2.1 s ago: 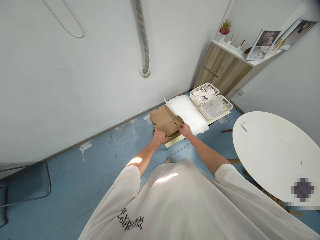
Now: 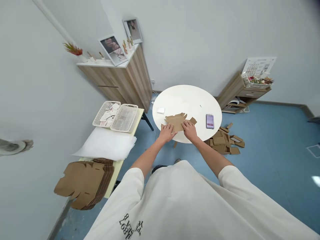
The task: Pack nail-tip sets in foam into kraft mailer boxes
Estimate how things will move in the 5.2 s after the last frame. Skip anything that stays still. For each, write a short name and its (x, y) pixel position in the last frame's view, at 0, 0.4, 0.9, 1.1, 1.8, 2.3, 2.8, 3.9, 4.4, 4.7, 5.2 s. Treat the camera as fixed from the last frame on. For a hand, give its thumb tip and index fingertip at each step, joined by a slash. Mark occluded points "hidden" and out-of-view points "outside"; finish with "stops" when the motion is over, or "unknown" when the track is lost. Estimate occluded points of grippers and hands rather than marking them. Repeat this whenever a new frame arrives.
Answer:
kraft cardboard mailer box: (178, 122) (183, 120) (181, 114) stops
left hand: (176, 132)/(173, 125) (181, 132)/(179, 127) (176, 124)/(177, 120) (174, 127)/(176, 122) (177, 123)/(179, 119) (177, 124)/(180, 119) (177, 123)/(178, 120) (169, 121)/(172, 116) (171, 120)/(172, 114) (175, 122)/(176, 119) (173, 122)/(176, 120)
right hand: (185, 128)/(181, 123) (189, 131)/(187, 126) (185, 126)/(184, 121) (183, 129)/(183, 123) (186, 118)/(186, 118) (189, 112)/(187, 113) (181, 123)/(183, 116) stops

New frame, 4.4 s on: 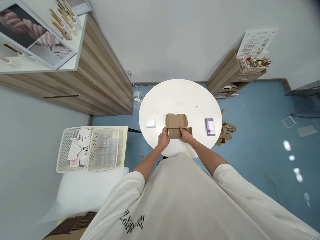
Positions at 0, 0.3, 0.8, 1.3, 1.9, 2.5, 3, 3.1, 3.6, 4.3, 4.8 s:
left hand: (167, 137)/(167, 128) (173, 139)/(173, 133) (170, 139)/(173, 134) (169, 138)/(170, 137) (171, 140)/(172, 132) (170, 139)/(173, 130) (170, 139)/(173, 132) (170, 139)/(173, 132) (170, 139)/(173, 132) (170, 139)/(172, 133) (167, 133)/(167, 129)
right hand: (180, 138)/(181, 126) (180, 138)/(181, 126) (180, 139)/(180, 126) (180, 139)/(180, 126) (180, 139)/(180, 126) (190, 139)/(190, 130) (189, 136)/(186, 129) (189, 136)/(187, 128) (184, 135)/(183, 135) (180, 139)/(182, 130) (182, 138)/(181, 127)

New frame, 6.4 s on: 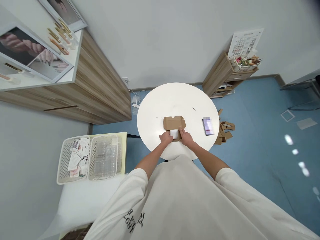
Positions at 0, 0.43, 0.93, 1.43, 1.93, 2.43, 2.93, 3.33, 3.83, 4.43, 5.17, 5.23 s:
kraft cardboard mailer box: (174, 127) (174, 127) (174, 127) (175, 128) (174, 128) (174, 130) (173, 134) (173, 134) (173, 131) (174, 128) stops
left hand: (172, 137)/(171, 137) (173, 137)/(174, 134) (173, 140)/(176, 137) (168, 129)/(167, 127) (163, 121)/(166, 127) (162, 120)/(166, 126) (166, 137)/(168, 135) (166, 142)/(168, 136) (168, 136)/(165, 128) (166, 129)/(167, 126) (167, 131)/(168, 124) (168, 133)/(168, 124)
right hand: (181, 140)/(179, 127) (180, 140)/(179, 127) (181, 137)/(181, 128) (183, 126)/(183, 124) (188, 121)/(183, 126) (188, 120)/(181, 122) (181, 136)/(180, 134) (182, 140)/(180, 136) (184, 135)/(183, 127) (184, 129)/(183, 122) (182, 130)/(182, 123) (180, 132)/(181, 123)

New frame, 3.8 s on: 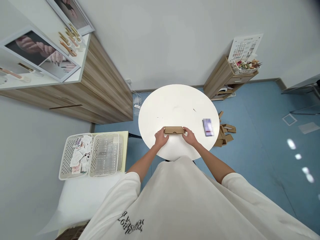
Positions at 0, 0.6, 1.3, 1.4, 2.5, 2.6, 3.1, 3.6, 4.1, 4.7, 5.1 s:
kraft cardboard mailer box: (174, 131) (175, 128) (174, 126) (173, 126) (173, 135) (173, 135) (174, 134) (198, 128) (236, 131) (247, 133) (241, 132)
left hand: (168, 136)/(166, 127) (166, 129)/(168, 125) (167, 130)/(168, 124) (168, 133)/(168, 123) (166, 142)/(166, 137) (165, 143)/(165, 137) (169, 140)/(168, 132) (191, 136)/(189, 126) (226, 140)/(225, 129) (239, 139)/(238, 128) (234, 139)/(234, 129)
right hand: (184, 135)/(183, 127) (185, 129)/(183, 123) (182, 130)/(182, 123) (180, 132)/(182, 123) (181, 141)/(181, 136) (182, 141)/(182, 137) (180, 139)/(181, 134) (204, 134)/(204, 129) (248, 136)/(242, 133) (257, 137)/(254, 133) (248, 137)/(245, 134)

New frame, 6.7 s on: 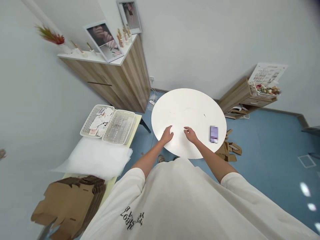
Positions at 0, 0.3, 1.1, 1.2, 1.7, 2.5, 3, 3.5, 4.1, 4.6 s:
clear hinged plastic case: hidden hidden hidden hidden (118, 119) (118, 119) (133, 113) (173, 126) (188, 130) (188, 129)
left hand: (173, 133)/(172, 126) (162, 136)/(161, 130) (127, 130)/(129, 124) (125, 130)/(127, 124) (124, 129)/(126, 123) (124, 130)/(126, 123) (135, 119)/(136, 111) (171, 130)/(172, 124) (182, 139)/(183, 134) (184, 139)/(184, 134)
right hand: (185, 130)/(184, 128) (174, 130)/(172, 128) (138, 123)/(137, 122) (134, 122)/(134, 121) (130, 121)/(130, 122) (128, 120)/(129, 120) (142, 116)/(144, 115) (178, 128)/(177, 127) (190, 138)/(187, 135) (189, 138)/(187, 133)

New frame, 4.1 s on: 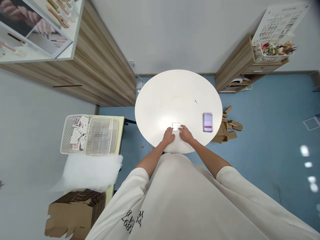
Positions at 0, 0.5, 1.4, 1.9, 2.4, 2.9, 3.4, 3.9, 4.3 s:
left hand: (173, 135)/(173, 129) (175, 135)/(174, 128) (172, 127)/(173, 125) (171, 125)/(173, 124) (172, 126)/(172, 123) (169, 133)/(170, 127) (172, 132)/(172, 127) (168, 131)/(167, 127) (158, 134)/(158, 130)
right hand: (181, 133)/(178, 129) (181, 132)/(178, 127) (180, 127)/(178, 126) (179, 127)/(178, 128) (179, 129)/(177, 127) (182, 128)/(180, 124) (178, 131)/(176, 127) (182, 130)/(180, 127) (172, 128)/(169, 126)

